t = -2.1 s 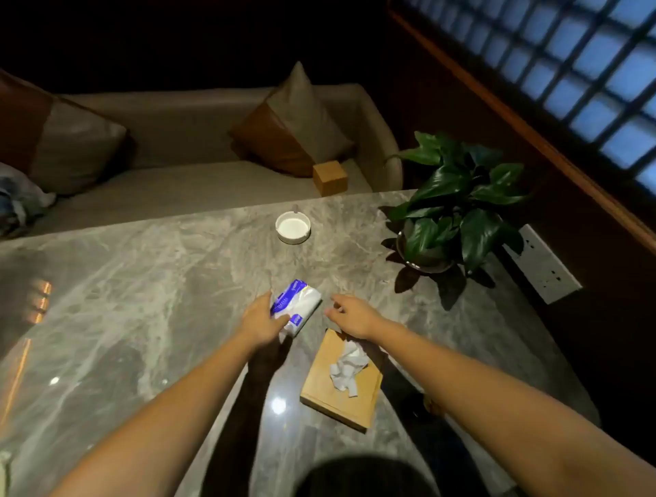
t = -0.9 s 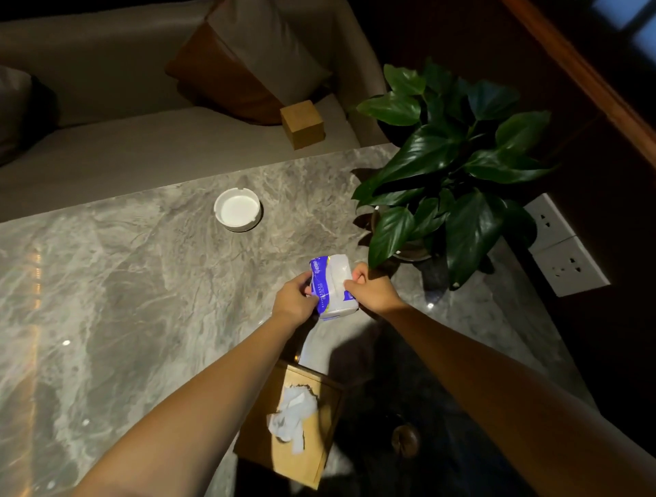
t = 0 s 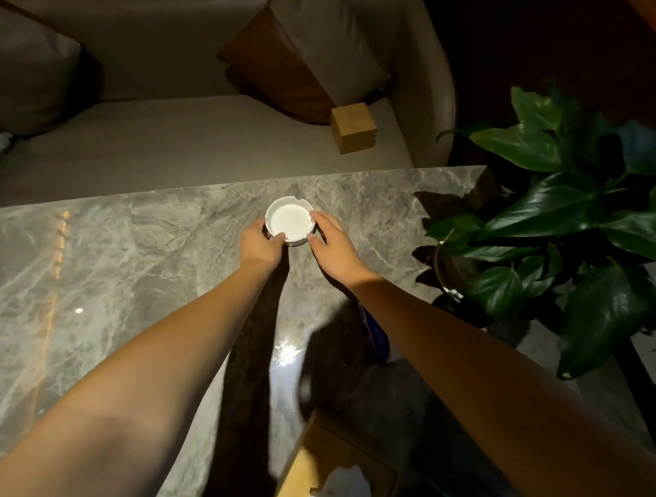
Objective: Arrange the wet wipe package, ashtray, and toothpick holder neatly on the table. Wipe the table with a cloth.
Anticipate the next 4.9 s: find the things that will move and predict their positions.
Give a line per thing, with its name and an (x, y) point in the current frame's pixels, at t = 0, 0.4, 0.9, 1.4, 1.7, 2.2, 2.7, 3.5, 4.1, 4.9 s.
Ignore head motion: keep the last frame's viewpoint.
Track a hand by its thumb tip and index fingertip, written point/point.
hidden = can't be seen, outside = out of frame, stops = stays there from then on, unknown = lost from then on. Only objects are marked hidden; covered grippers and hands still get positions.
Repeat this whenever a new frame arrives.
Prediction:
round white ashtray: (290, 220) (346, 215) stops
dark toothpick holder with golden top: outside outside outside outside outside (513, 493) (520, 483) hidden hidden hidden
left hand: (283, 234)/(271, 221) (331, 222)/(324, 212) (352, 265)/(324, 240) (476, 463)/(481, 463) outside (511, 495)/outside (512, 454)/(478, 413) (67, 496)/(40, 440) outside outside
right hand: (311, 236)/(312, 213) (363, 228)/(363, 209) (372, 275)/(372, 250) (465, 455)/(460, 465) outside (519, 477)/(503, 460) (549, 449)/(544, 422) (131, 451)/(135, 397) outside outside

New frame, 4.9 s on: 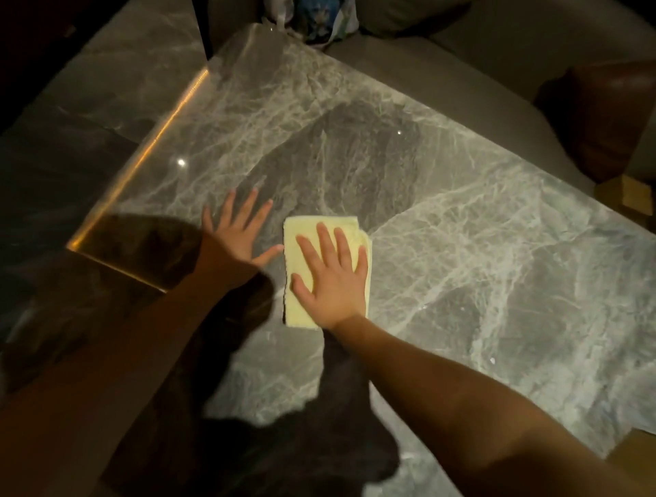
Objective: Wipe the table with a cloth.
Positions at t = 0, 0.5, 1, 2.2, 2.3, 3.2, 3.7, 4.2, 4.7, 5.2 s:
folded yellow cloth: (327, 272) (371, 110) (382, 249) (469, 143) (474, 166) (443, 348) (517, 216) (539, 183) (502, 359) (498, 379)
left hand: (280, 242)/(266, 198) (301, 186)/(283, 154) (304, 187)/(289, 155) (412, 185)/(409, 154) (415, 186)/(413, 156) (471, 215)/(472, 187) (474, 206)/(468, 178) (473, 195)/(458, 167) (464, 211)/(463, 184) (484, 269)/(490, 241)
right hand: (296, 275)/(303, 237) (352, 111)/(363, 88) (346, 257)/(352, 222) (432, 143)/(443, 119) (434, 167)/(445, 140) (406, 349)/(418, 316) (465, 208)/(479, 183) (483, 174)/(497, 151) (452, 360)/(472, 319) (454, 370)/(470, 341)

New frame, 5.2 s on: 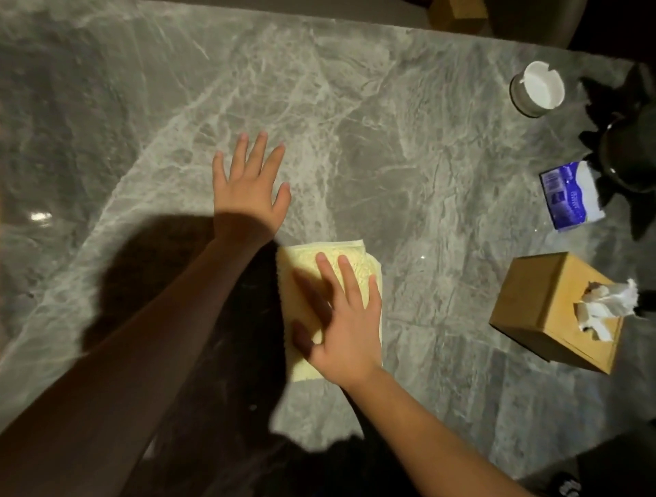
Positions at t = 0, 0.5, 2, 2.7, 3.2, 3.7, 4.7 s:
folded yellow cloth: (330, 310) (340, 149) (397, 345) (412, 76) (429, 115) (443, 335) (474, 65)
left hand: (283, 183)/(276, 145) (285, 184)/(276, 148) (307, 193)/(311, 160) (347, 132)/(339, 96) (350, 130)/(345, 94) (390, 195)/(385, 159) (382, 204)/(384, 166)
right hand: (295, 322)/(304, 276) (307, 155)/(313, 114) (361, 360)/(368, 308) (389, 83)/(390, 46) (401, 126)/(405, 86) (414, 352)/(420, 309) (455, 70)/(464, 40)

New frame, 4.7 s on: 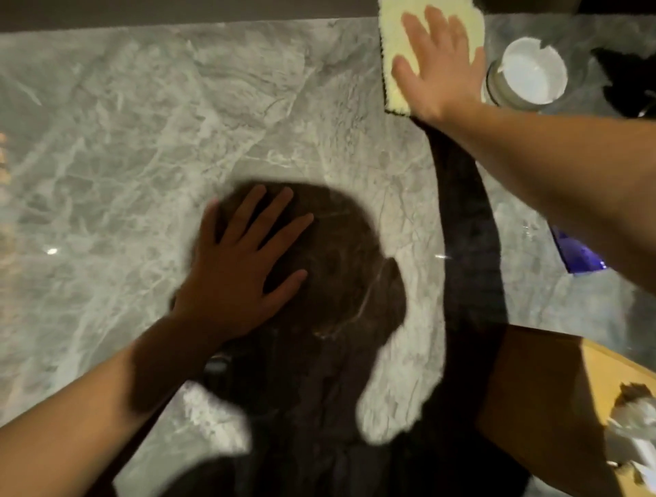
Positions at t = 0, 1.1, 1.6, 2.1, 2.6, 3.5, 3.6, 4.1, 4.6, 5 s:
folded yellow cloth: (432, 51) outside (243, 224) (272, 56) (59, 312) outside outside outside outside outside
left hand: (302, 268)/(305, 212) (118, 359)/(129, 285) (73, 221)/(70, 167) (77, 233)/(78, 182) outside outside outside outside outside outside
right hand: (404, 62)/(414, 19) outside/(211, 448) (192, 220)/(209, 164) (220, 41)/outside outside outside outside outside outside outside

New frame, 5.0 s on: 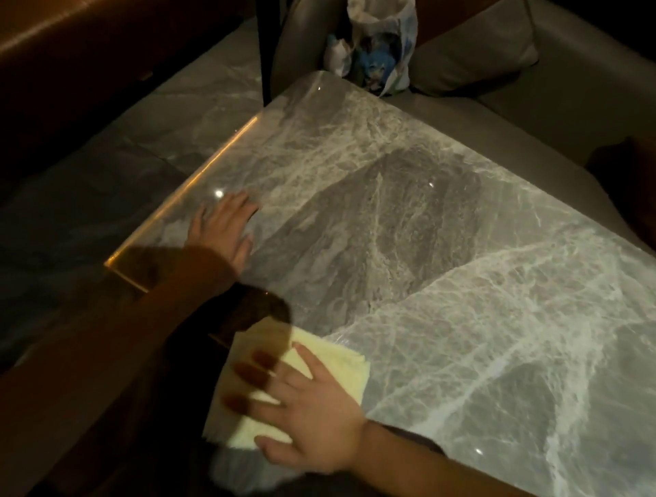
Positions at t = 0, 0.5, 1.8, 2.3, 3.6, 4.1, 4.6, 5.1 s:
folded yellow cloth: (287, 389) (333, 150) (278, 473) outside outside outside (316, 459) (306, 482)
left hand: (249, 233)/(255, 201) (246, 233)/(244, 207) (344, 349)/(355, 300) outside/(474, 463) outside (451, 402)/(458, 360) (302, 326)/(312, 282) (327, 348)/(338, 305)
right hand: (261, 435)/(235, 392) (301, 153)/(300, 124) outside/(228, 461) (394, 491)/(404, 456) outside outside (268, 479)/(273, 424) outside/(269, 465)

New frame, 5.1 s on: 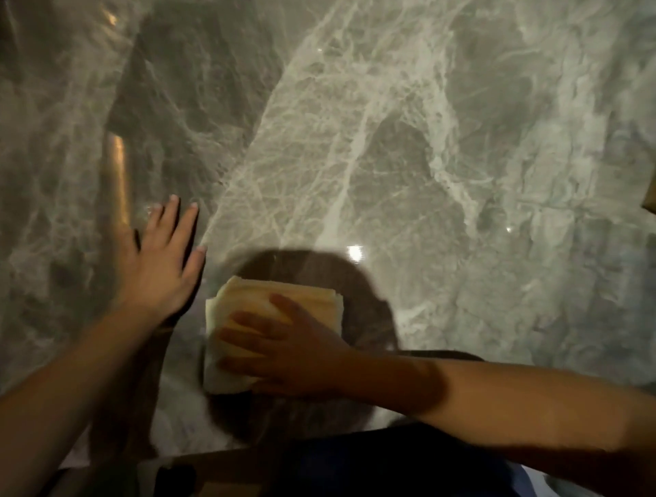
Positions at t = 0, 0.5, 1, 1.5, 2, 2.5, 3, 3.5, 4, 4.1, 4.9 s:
folded yellow cloth: (273, 336) (498, 320) outside (629, 322) (385, 378) (261, 349) (116, 317) (149, 304) (272, 234) (308, 216) (423, 175)
left hand: (201, 242)/(192, 205) (375, 238)/(386, 199) (512, 234)/(517, 199) (509, 237)/(513, 200) (329, 241)/(328, 203) (137, 317)/(118, 281) (48, 365)/(48, 339) (109, 321)/(99, 292) (245, 249)/(240, 214) (278, 234)/(276, 200) (391, 155)/(383, 119)
right hand: (260, 376)/(234, 348) (470, 346)/(452, 311) outside (581, 344)/(564, 302) (372, 419)/(336, 389) (258, 398)/(214, 384) (120, 373)/(67, 359) (149, 356)/(126, 334) (263, 292)/(249, 276) (295, 273)/(282, 252) (483, 144)/(480, 132)

